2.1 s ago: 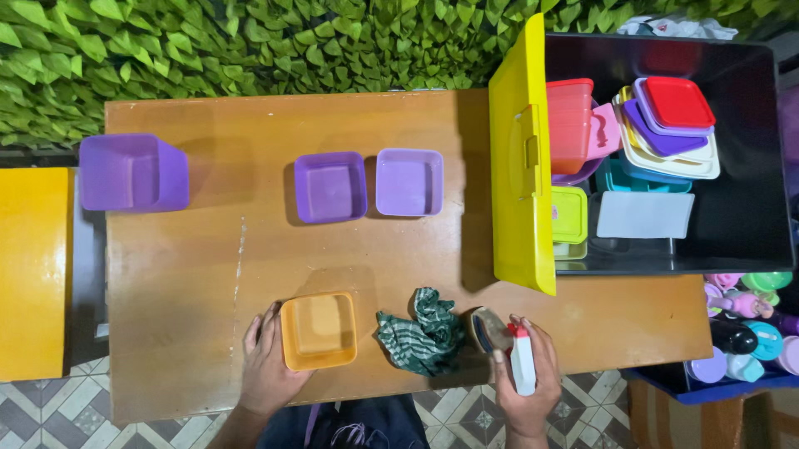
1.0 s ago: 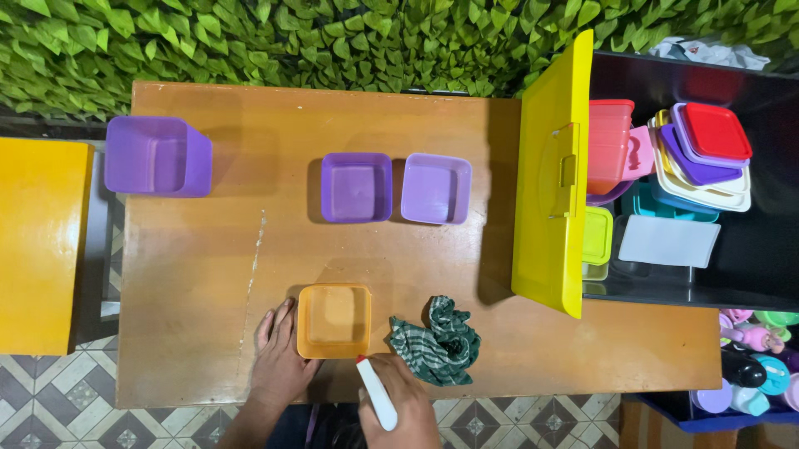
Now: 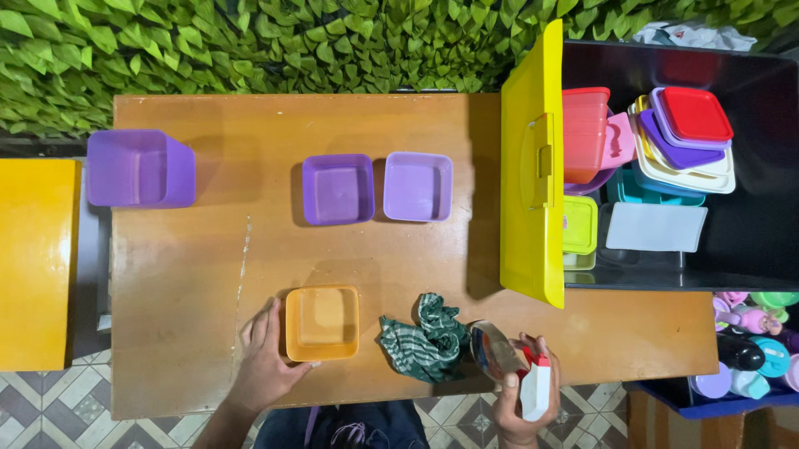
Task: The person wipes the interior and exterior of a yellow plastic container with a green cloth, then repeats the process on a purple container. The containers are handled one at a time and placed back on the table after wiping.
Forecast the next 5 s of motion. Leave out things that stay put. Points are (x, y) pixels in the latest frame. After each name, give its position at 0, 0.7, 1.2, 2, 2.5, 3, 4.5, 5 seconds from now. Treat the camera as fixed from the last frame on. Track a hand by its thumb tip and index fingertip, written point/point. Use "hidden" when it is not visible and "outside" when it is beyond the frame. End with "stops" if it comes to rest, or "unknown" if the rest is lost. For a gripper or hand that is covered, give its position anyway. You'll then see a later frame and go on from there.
green patterned cloth: (424, 340) (420, 325) (367, 322) (364, 319) (345, 311) (360, 316) (327, 326) (330, 322)
left hand: (318, 361)/(275, 297) (327, 351)/(284, 287) (326, 346)/(289, 289) (316, 338)/(289, 291) (325, 341)/(292, 291) (324, 343)/(290, 293) (310, 334)/(290, 292) (317, 335)/(297, 296)
right hand: (510, 370)/(542, 341) (397, 351)/(436, 318) (375, 360)/(391, 325) (330, 326)/(339, 316) (318, 343)/(318, 333) (335, 308)/(342, 309) (304, 357)/(317, 346) (315, 350)/(322, 341)

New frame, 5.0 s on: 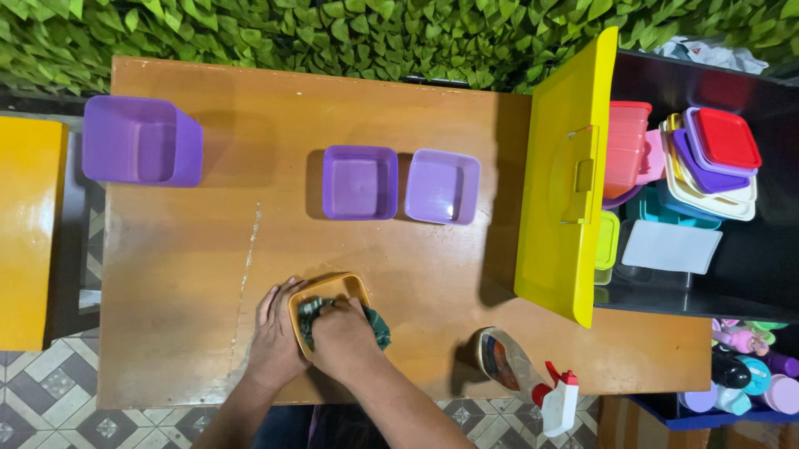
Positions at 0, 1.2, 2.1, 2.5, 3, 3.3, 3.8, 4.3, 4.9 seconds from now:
yellow-orange square plastic container: (330, 314) (329, 315) (326, 319) (329, 319) (327, 317) (333, 317) (337, 313) (342, 304) (342, 306)
green patterned cloth: (341, 322) (338, 322) (348, 318) (339, 322) (357, 312) (368, 331) (341, 327) (373, 320) (343, 322)
left hand: (320, 331)/(303, 289) (309, 333)/(298, 289) (316, 333)/(296, 286) (311, 329)/(296, 284) (309, 324)/(296, 283) (319, 336)/(299, 284) (318, 321)/(303, 276) (319, 325)/(309, 267) (331, 333)/(314, 267)
right hand: (318, 346)/(324, 337) (297, 367)/(299, 319) (342, 352)/(339, 343) (323, 371)/(317, 331) (326, 326)/(339, 302) (325, 332)/(339, 329) (307, 338)/(314, 298) (346, 307)/(356, 300) (350, 358)/(341, 325)

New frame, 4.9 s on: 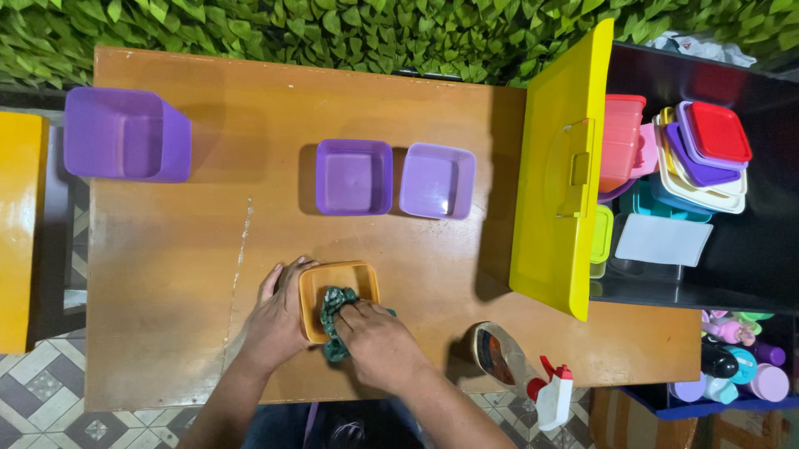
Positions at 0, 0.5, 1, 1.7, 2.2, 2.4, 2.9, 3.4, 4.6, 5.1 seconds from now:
yellow-orange square plastic container: (340, 302) (342, 307) (341, 306) (358, 308) (333, 303) (334, 303) (337, 301) (348, 302) (336, 310) (333, 310)
green patterned cloth: (341, 318) (321, 303) (324, 318) (338, 326) (306, 302) (306, 306) (308, 308) (331, 323) (306, 322) (310, 330)
left hand: (329, 330)/(310, 263) (329, 336)/(310, 291) (322, 324)/(300, 280) (329, 317)/(328, 266) (324, 333)/(305, 290) (325, 330)/(307, 289) (325, 328)/(307, 287) (332, 326)/(312, 274) (329, 344)/(312, 301) (325, 340)/(297, 303)
right hand: (348, 353)/(338, 321) (306, 334)/(318, 295) (318, 351)/(326, 326) (352, 354)/(337, 334) (300, 336)/(308, 294) (310, 342)/(308, 307) (308, 342)/(305, 299) (339, 360)/(337, 338) (309, 354)/(307, 326) (309, 353)/(322, 329)

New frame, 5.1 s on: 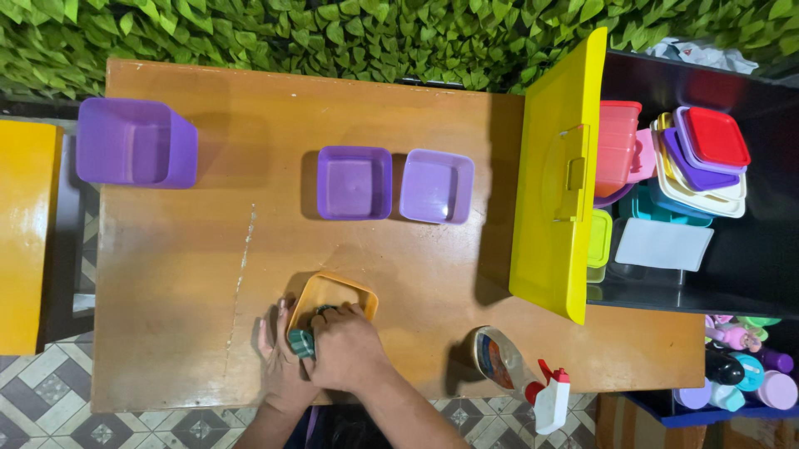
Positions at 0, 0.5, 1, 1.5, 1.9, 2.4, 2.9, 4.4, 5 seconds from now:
green patterned cloth: (310, 334) (323, 312) (301, 305) (322, 327) (308, 339) (306, 337) (337, 334) (329, 309) (326, 334)
left hand: (325, 344)/(297, 308) (319, 342)/(271, 294) (317, 317)/(303, 289) (332, 332)/(299, 281) (317, 341)/(304, 274) (320, 338)/(303, 278) (327, 338)/(303, 275) (324, 347)/(301, 275) (325, 339)/(302, 275)
right hand: (308, 358)/(321, 334) (324, 345)/(330, 306) (295, 339)/(301, 291) (331, 356)/(321, 324) (326, 359)/(316, 343) (311, 358)/(306, 333) (343, 353)/(343, 322) (331, 336)/(347, 298) (326, 354)/(321, 332)

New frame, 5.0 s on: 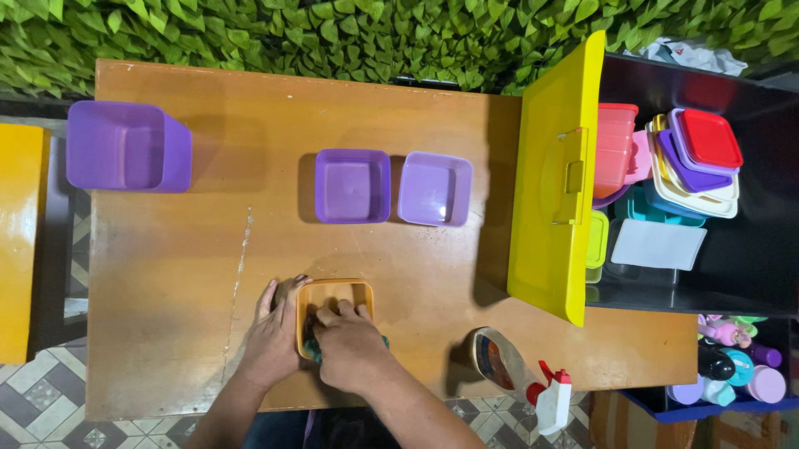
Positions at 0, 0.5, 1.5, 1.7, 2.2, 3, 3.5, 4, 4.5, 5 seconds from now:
yellow-orange square plastic container: (336, 318) (329, 307) (319, 299) (334, 297) stops
green patterned cloth: (327, 337) (417, 346) (425, 338) stops
clear spray bottle with white and red trigger head: (518, 373) (518, 373) (518, 373) (518, 373) (518, 373) (519, 383) (457, 437) (366, 402) (500, 400) (508, 368)
left hand: (325, 342)/(301, 278) (329, 352)/(278, 275) (273, 302)/(321, 329) (285, 322)/(295, 320) (306, 353)/(305, 333) (305, 348)/(278, 303) (324, 325)/(294, 290) (327, 330)/(296, 292) (328, 329)/(287, 263) (331, 333)/(297, 258)
right hand: (327, 357)/(321, 335) (432, 333)/(422, 324) (329, 345)/(352, 278) (341, 342)/(360, 275) (351, 365)/(374, 320) (508, 389)/(564, 365) (443, 433)/(443, 409) (348, 382)/(354, 356) (504, 401)/(524, 373) (510, 364)/(533, 341)

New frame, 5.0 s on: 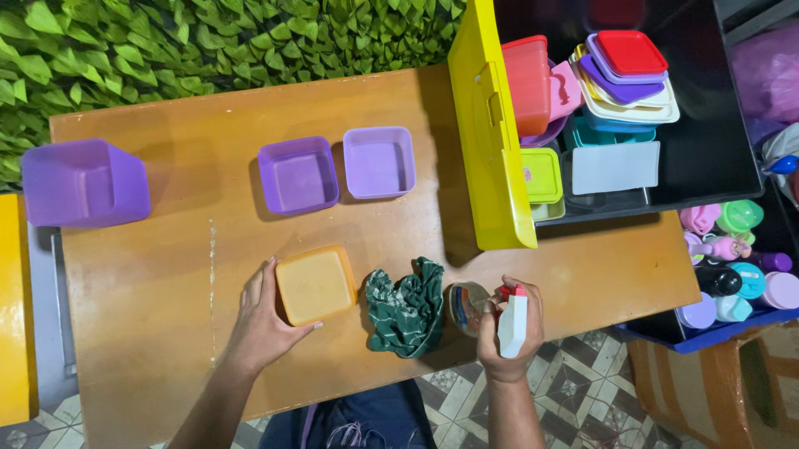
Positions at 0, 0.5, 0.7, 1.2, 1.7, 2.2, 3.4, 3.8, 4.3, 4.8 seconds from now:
green patterned cloth: (404, 308) (404, 308) (397, 297) (307, 311) (313, 292) (323, 276) (279, 328) (279, 308) (318, 327) (339, 286)
left hand: (318, 325)/(269, 257) (317, 332)/(267, 266) (318, 331)/(267, 267) (310, 327)/(284, 273) (308, 326)/(272, 274) (321, 328)/(279, 274) (296, 321)/(272, 273) (296, 325)/(286, 284) (307, 331)/(279, 273) (315, 323)/(274, 275)
right hand: (492, 311)/(507, 281) (397, 379)/(426, 343) (371, 317)/(407, 282) (324, 334)/(322, 299) (322, 322)/(317, 293) (325, 309)/(326, 279) (302, 357)/(291, 329) (291, 331)/(286, 306) (327, 357)/(330, 329) (335, 311)/(347, 294)

